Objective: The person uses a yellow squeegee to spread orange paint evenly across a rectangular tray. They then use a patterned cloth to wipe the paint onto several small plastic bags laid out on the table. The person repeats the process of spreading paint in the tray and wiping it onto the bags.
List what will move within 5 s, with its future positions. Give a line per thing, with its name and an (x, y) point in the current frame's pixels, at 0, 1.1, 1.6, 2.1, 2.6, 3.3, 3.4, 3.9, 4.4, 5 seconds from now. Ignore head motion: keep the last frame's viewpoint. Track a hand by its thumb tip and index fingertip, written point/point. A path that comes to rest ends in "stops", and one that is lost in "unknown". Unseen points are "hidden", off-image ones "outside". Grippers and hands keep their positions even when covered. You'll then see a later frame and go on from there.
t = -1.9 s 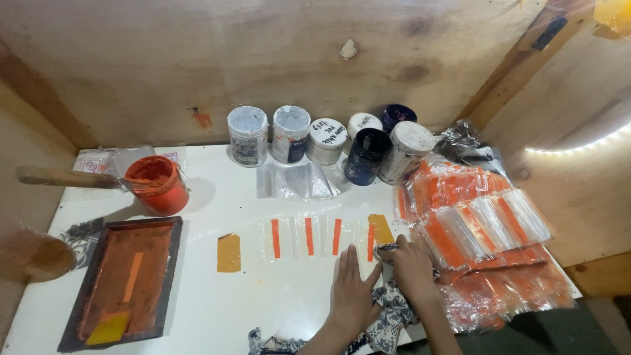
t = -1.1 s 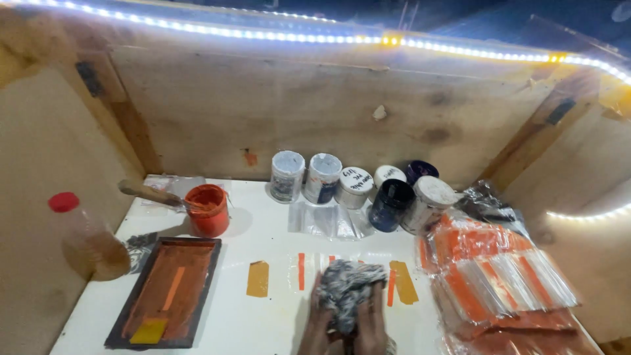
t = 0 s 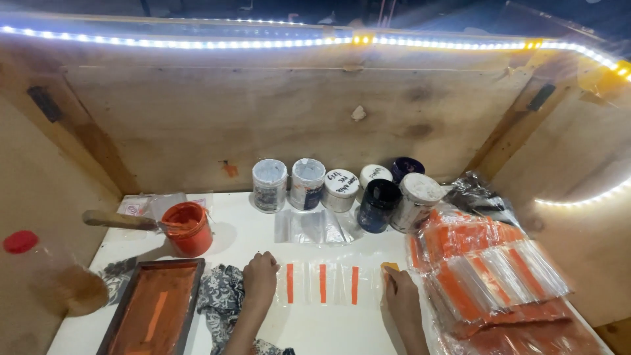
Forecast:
black and white patterned cloth: (223, 301) (223, 301) (226, 326) (225, 324) (224, 323) (236, 331) (237, 337) (239, 353) (234, 339) (235, 333)
left hand: (276, 265)/(273, 267) (273, 256)/(272, 259) (271, 253)/(268, 249) (258, 247)/(262, 243) (298, 342)/(303, 327) (291, 350)/outside outside outside outside outside
right hand: (389, 279)/(386, 267) (280, 322)/(277, 327) outside unknown

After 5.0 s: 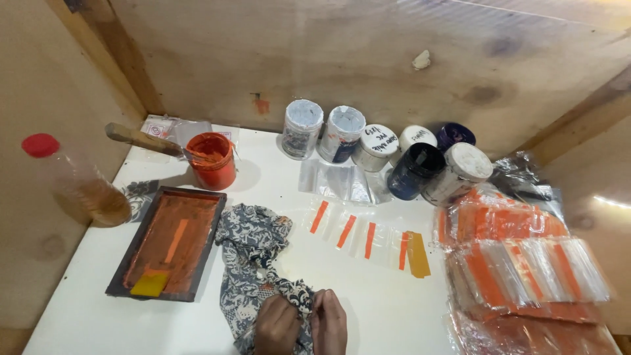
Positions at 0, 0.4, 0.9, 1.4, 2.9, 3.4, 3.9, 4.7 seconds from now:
black and white patterned cloth: (256, 274) (256, 268) (287, 269) (287, 269) (287, 269) (287, 269) (267, 272) (255, 275)
strip of plastic bags with orange stripes: (358, 237) (358, 237) (357, 235) (359, 233) (518, 269) (536, 272) stops
left hand: (297, 310)/(294, 321) (293, 312)/(284, 307) (303, 203)/(298, 202) (314, 200)/(314, 200) (473, 263)/(465, 260) (431, 275)/(421, 266) (293, 306)/(305, 284) (290, 301)/(290, 261)
right hand: (328, 291)/(319, 308) (330, 302)/(328, 289) (417, 235)/(413, 232) (418, 231)/(416, 232) outside (510, 215)/(508, 204) (335, 200)/(334, 194) (319, 193)/(323, 189)

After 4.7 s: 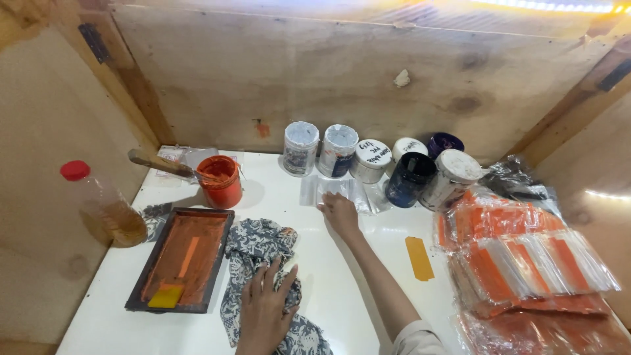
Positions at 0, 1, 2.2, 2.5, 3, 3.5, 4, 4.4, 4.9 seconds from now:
black and white patterned cloth: (261, 276) (27, 318) (87, 302) stops
strip of clear plastic bags: (340, 195) (330, 187) (332, 265) (395, 246) (433, 260) (347, 269) (334, 288) (335, 283) (348, 252)
strip of clear plastic bags: hidden hidden hidden (263, 201) (283, 186) stops
left hand: (297, 307)/(295, 266) (63, 320)/(51, 297) (302, 249)/(307, 252) (259, 206)/(261, 206) (277, 187)/(283, 190) (298, 198)/(304, 217) (306, 302)/(307, 304) (288, 266)/(289, 252) (290, 243)/(283, 216)
right hand: (320, 204)/(323, 200) (351, 187)/(349, 185) (369, 252)/(363, 254) (461, 272)/(458, 266) (498, 287)/(498, 287) (321, 285)/(313, 284) (325, 303)/(340, 258) (381, 297)/(390, 291) (411, 256)/(427, 236)

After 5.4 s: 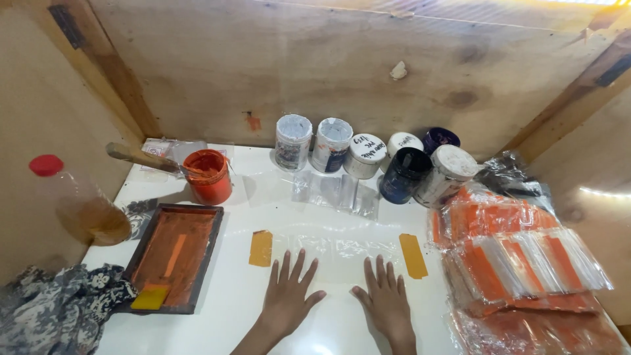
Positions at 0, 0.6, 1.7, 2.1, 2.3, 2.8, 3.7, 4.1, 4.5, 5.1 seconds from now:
rectangular tray with orange paint: (173, 257) (173, 257) (173, 257) (173, 257) (173, 257) (177, 259) (243, 269) (288, 257) stops
left hand: (324, 292)/(316, 259) (325, 285)/(318, 253) (325, 286)/(318, 252) (324, 286)/(315, 250) (304, 278)/(291, 241) (121, 264)/(117, 272) (202, 292)/(204, 303) (251, 270)/(248, 286) (254, 268)/(253, 278) (267, 277)/(252, 238)
right hand: (354, 286)/(368, 258) (360, 275)/(371, 249) (358, 275)/(370, 248) (360, 278)/(378, 250) (362, 277)/(381, 247) (250, 322)/(256, 287) (271, 325)/(287, 290) (314, 310)/(330, 281) (314, 308)/(328, 280) (314, 309)/(321, 286)

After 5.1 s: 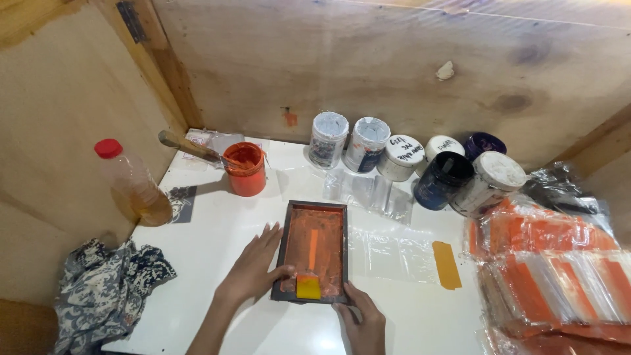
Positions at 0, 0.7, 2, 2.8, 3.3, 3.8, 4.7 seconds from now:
yellow squeegee: (309, 287) (307, 288) (323, 279) (314, 227) (313, 271) (316, 259) (307, 272)
left hand: (294, 269)/(281, 230) (276, 298)/(294, 222) (272, 298)/(289, 224) (268, 291)/(289, 224) (272, 297)/(290, 224) stops
right hand: (338, 306)/(346, 284) (302, 312)/(315, 283) (334, 270)/(321, 272) (317, 232)/(317, 227) (318, 276)/(316, 269) (320, 271)/(315, 261) (314, 283)/(308, 273)

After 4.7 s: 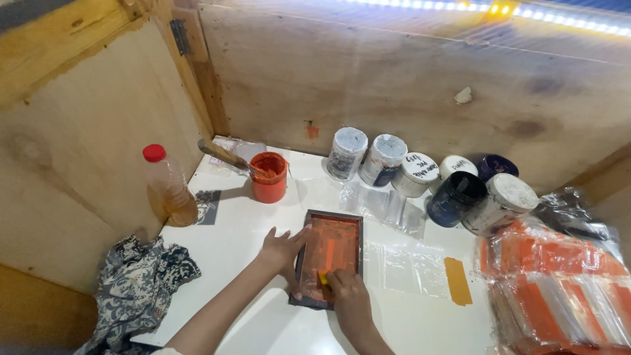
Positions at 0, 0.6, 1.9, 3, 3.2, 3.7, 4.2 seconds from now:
yellow squeegee: (324, 278) (321, 247) (322, 275) (326, 277) (333, 244) (321, 257) (326, 285)
right hand: (332, 289)/(327, 279) (324, 259)/(321, 252) (336, 280)/(330, 277) (325, 289)/(326, 276) (342, 253)/(335, 243) (324, 266)/(323, 259) (337, 293)/(330, 281)

